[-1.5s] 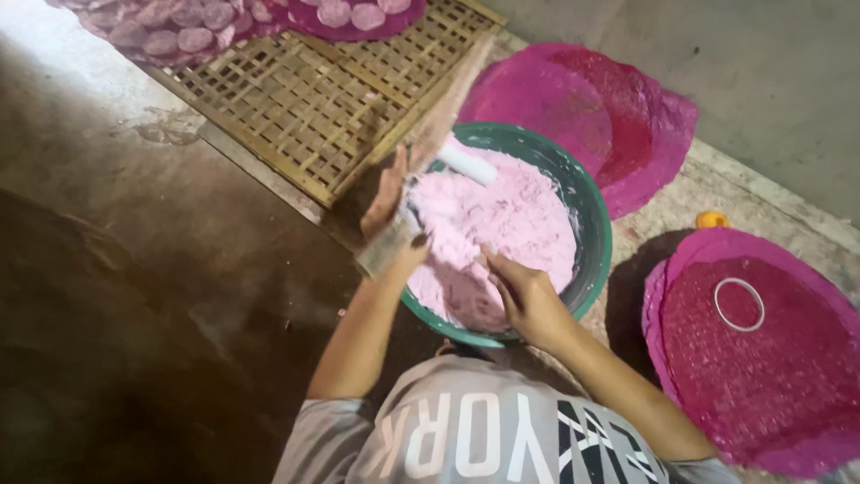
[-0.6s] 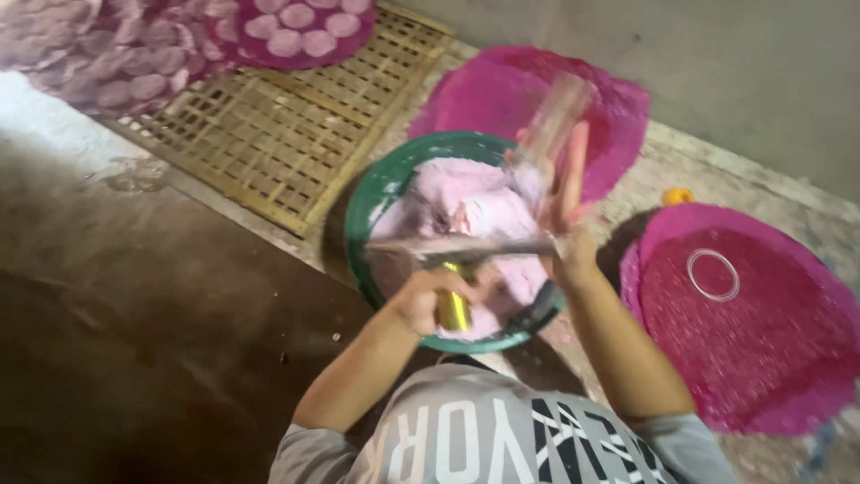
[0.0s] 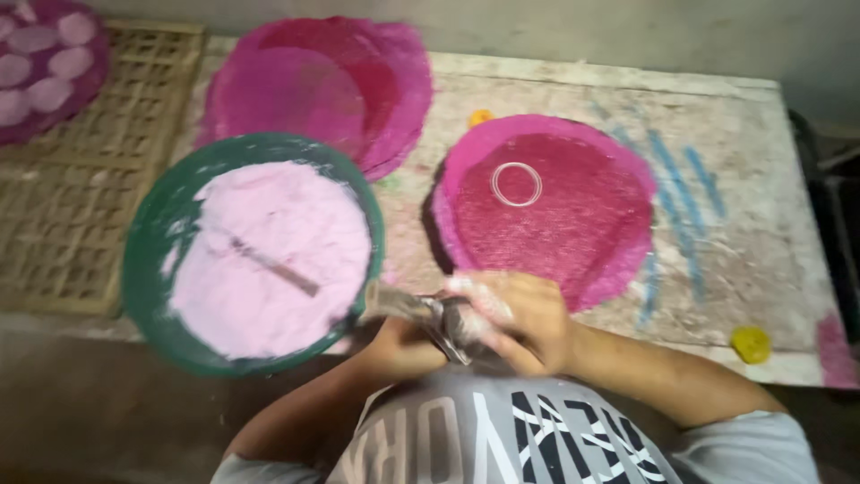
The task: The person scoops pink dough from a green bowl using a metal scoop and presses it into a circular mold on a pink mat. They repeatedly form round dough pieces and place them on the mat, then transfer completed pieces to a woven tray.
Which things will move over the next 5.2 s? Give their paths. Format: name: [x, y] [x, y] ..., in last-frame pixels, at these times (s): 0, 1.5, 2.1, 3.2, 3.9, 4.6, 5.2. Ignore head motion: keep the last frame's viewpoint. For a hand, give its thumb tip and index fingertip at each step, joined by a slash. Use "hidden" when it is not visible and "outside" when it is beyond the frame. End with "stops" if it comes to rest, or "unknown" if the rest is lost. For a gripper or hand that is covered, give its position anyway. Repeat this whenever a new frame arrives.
wooden dough press with brass nozzle: [450, 323] [731, 220] [731, 220] [731, 220] [731, 220] [731, 220] [695, 247]
round pink and red mesh mats: [544, 212] [478, 162] [379, 153] [445, 162] [414, 143] [520, 219] [518, 218]
white ring mold: [516, 184] [630, 110] [547, 246] hidden [556, 233] [519, 241] [506, 250]
left hand: [463, 353]/[477, 324] [453, 205]/[436, 196] [387, 211]/[380, 189] [428, 211]/[434, 196] [411, 205]/[408, 183] [494, 255]/[492, 243] [535, 271]/[490, 203]
right hand: [480, 345]/[466, 307] [647, 150]/[644, 143] [566, 246]/[568, 250] [564, 245]/[561, 234] [580, 216]/[574, 206] [552, 252]/[546, 245] [686, 294]/[729, 270]

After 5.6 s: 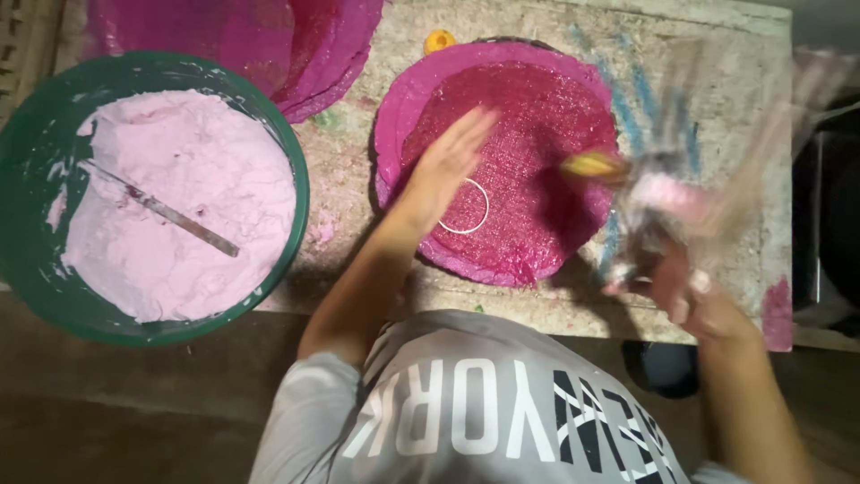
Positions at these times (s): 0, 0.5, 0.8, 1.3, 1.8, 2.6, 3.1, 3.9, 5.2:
wooden dough press with brass nozzle: [668, 202] [482, 193] [465, 156] [454, 156] [432, 152] [451, 152] [546, 153] [655, 219] [454, 134]
round pink and red mesh mats: [497, 161] [497, 161] [497, 161] [497, 161] [497, 161] [497, 161] [497, 161] [500, 161] [483, 149]
white ring mold: [461, 206] [461, 206] [461, 206] [461, 206] [461, 206] [461, 206] [446, 200] [402, 128] [402, 128]
left hand: [467, 153]/[477, 104] [390, 114]/[414, 90] [348, 83]/[369, 76] [359, 90]/[379, 93] [345, 71]/[358, 81] [357, 61]/[402, 62] [425, 214]/[424, 164] [419, 130]/[376, 71] [357, 50]/[386, 69]
right hand: [699, 278]/[640, 222] [570, 226]/[540, 250] [535, 179]/[531, 229] [504, 175]/[515, 222] [482, 182]/[485, 219] [507, 183]/[505, 211] [576, 204]/[543, 206] [659, 290]/[624, 249] [506, 152]/[516, 211]

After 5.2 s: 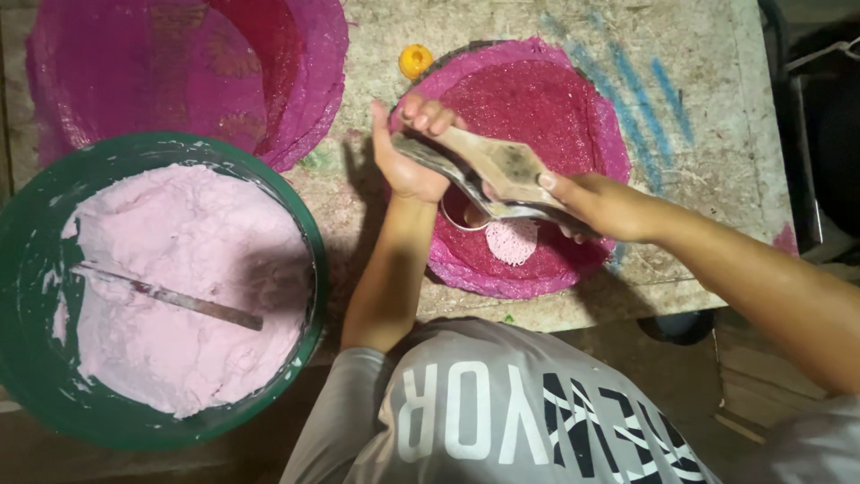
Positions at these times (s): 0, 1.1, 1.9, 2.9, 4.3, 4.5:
wooden dough press with brass nozzle: [500, 175] [474, 183] [481, 172] [646, 167] [110, 308] outside
left hand: [372, 103]/[408, 118] [368, 119]/[394, 138] [382, 134]/[437, 138] [519, 209]/[509, 89] [105, 360]/[135, 337] [0, 296]/[7, 293]
right hand: [547, 178]/[558, 228] [518, 190]/[525, 213] [532, 182]/[540, 200] [644, 230]/[614, 231] [8, 290]/outside [149, 323]/[124, 280]

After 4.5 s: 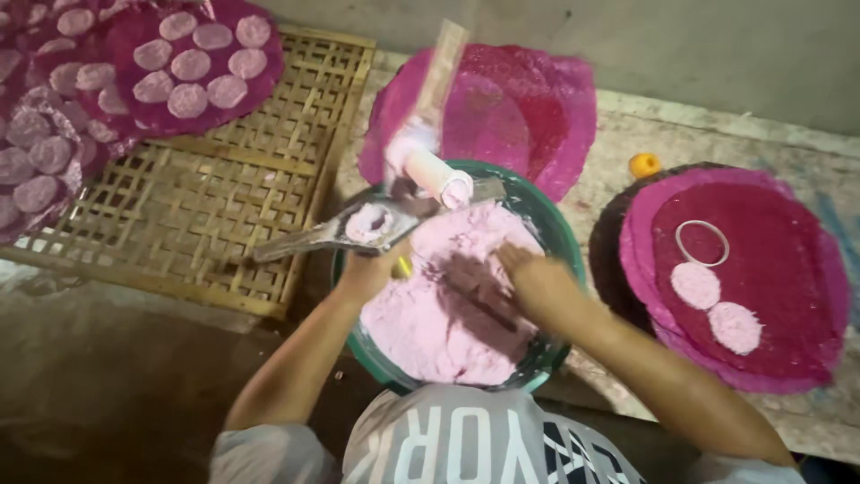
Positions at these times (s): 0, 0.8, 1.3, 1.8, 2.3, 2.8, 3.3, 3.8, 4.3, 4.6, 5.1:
wooden dough press with brass nozzle: [390, 202] [397, 207] [401, 194] [440, 244] [426, 237] [436, 240] [436, 233] [410, 182] [394, 168] [378, 158] [622, 312]
flat metal dough knife: [477, 300] [487, 258] [476, 345] [512, 247] [479, 254] [457, 270] [451, 269] [457, 246] [461, 260] [445, 285] [436, 287]
left hand: [405, 244]/[406, 245] [414, 225]/[407, 209] [416, 216]/[408, 200] [455, 268]/[451, 215] [438, 246]/[435, 213] [444, 263]/[446, 210] [440, 242]/[441, 198] [418, 204]/[390, 160] [414, 182]/[373, 140] [395, 210]/[392, 193] [592, 348]/[610, 324]
right hand: [493, 289]/[498, 252] [505, 274]/[483, 252] [493, 363]/[479, 347] [554, 256]/[541, 248] [539, 271]/[522, 251] [494, 280]/[488, 266] [487, 282]/[482, 263] [468, 276]/[461, 246] [479, 279]/[471, 254] [477, 304]/[464, 269] [776, 348]/[824, 279]

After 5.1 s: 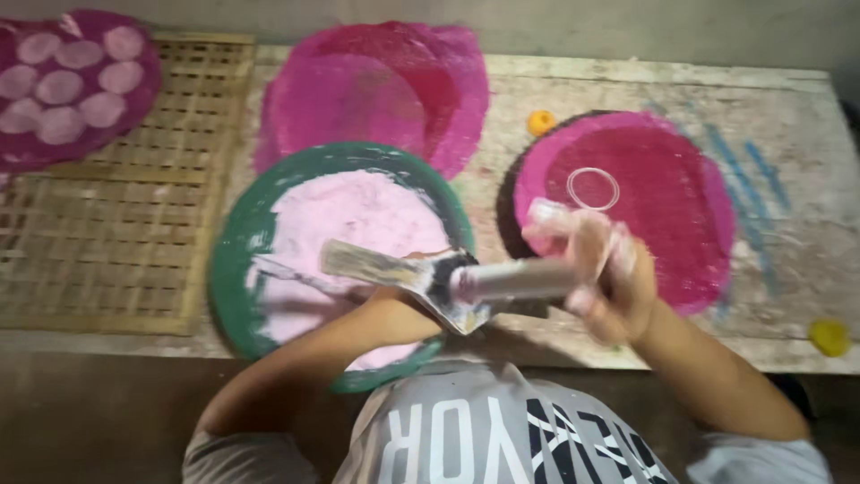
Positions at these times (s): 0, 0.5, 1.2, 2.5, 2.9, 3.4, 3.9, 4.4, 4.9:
wooden dough press with brass nozzle: [457, 285] [662, 297] [721, 261] [577, 199] [587, 192] [577, 200] [582, 193] [643, 177] [741, 187]
round pink and red mesh mats: [625, 212] [625, 212] [589, 229] [614, 208] stops
white ring mold: [593, 188] [593, 188] [593, 188] [593, 188] [593, 188] [593, 188] [593, 188] [564, 230] [564, 194]
left hand: [457, 322]/[473, 295] [643, 336]/[647, 311] [534, 205]/[521, 182] [493, 151]/[507, 154] [506, 148]/[520, 151] [498, 149]/[513, 153] [505, 141]/[519, 144] [552, 250]/[541, 186] [564, 222]/[552, 156]
right hand: [563, 300]/[576, 230] [731, 321]/[751, 266] [726, 331]/[694, 291] [622, 210]/[645, 262] [632, 199]/[641, 238] [620, 205]/[635, 254] [621, 202]/[624, 235] [712, 221]/[664, 236] [791, 224]/[725, 208]

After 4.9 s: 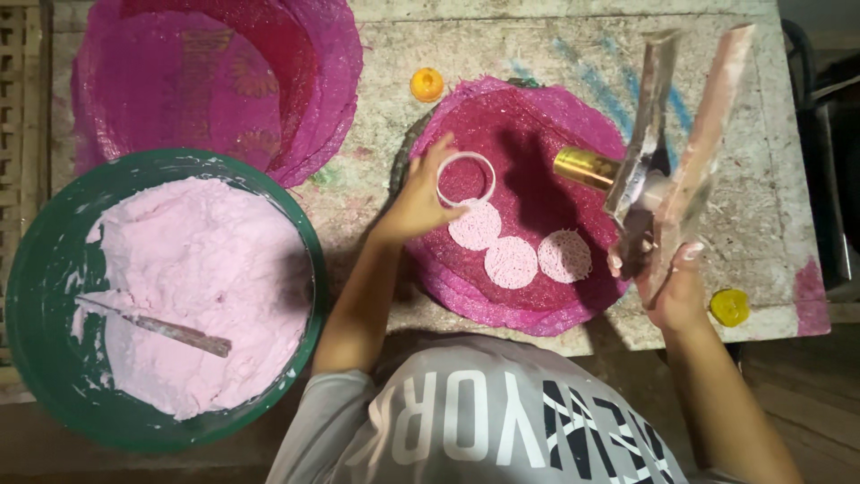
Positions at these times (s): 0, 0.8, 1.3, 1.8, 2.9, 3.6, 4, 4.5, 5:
wooden dough press with brass nozzle: [658, 188] [437, 152] [449, 135] [457, 144] [524, 97] [679, 178] [604, 221] outside outside
white ring mold: [465, 180] [440, 180] [440, 180] [440, 180] [444, 172] [457, 142] [473, 95] stops
left hand: [468, 213]/[448, 132] [309, 104]/[349, 114] [337, 92]/[371, 106] [349, 98]/[375, 109] [427, 153]/[403, 108] [480, 171]/[429, 93] [553, 270]/[605, 195] outside/[252, 436] outside/[32, 372]
right hand: [699, 251]/[643, 205] [481, 150]/[506, 189] [491, 139]/[512, 144] [494, 142]/[514, 171] [564, 124]/[540, 153] [689, 230]/[645, 223] [627, 303]/[636, 267] outside/[321, 475] outside

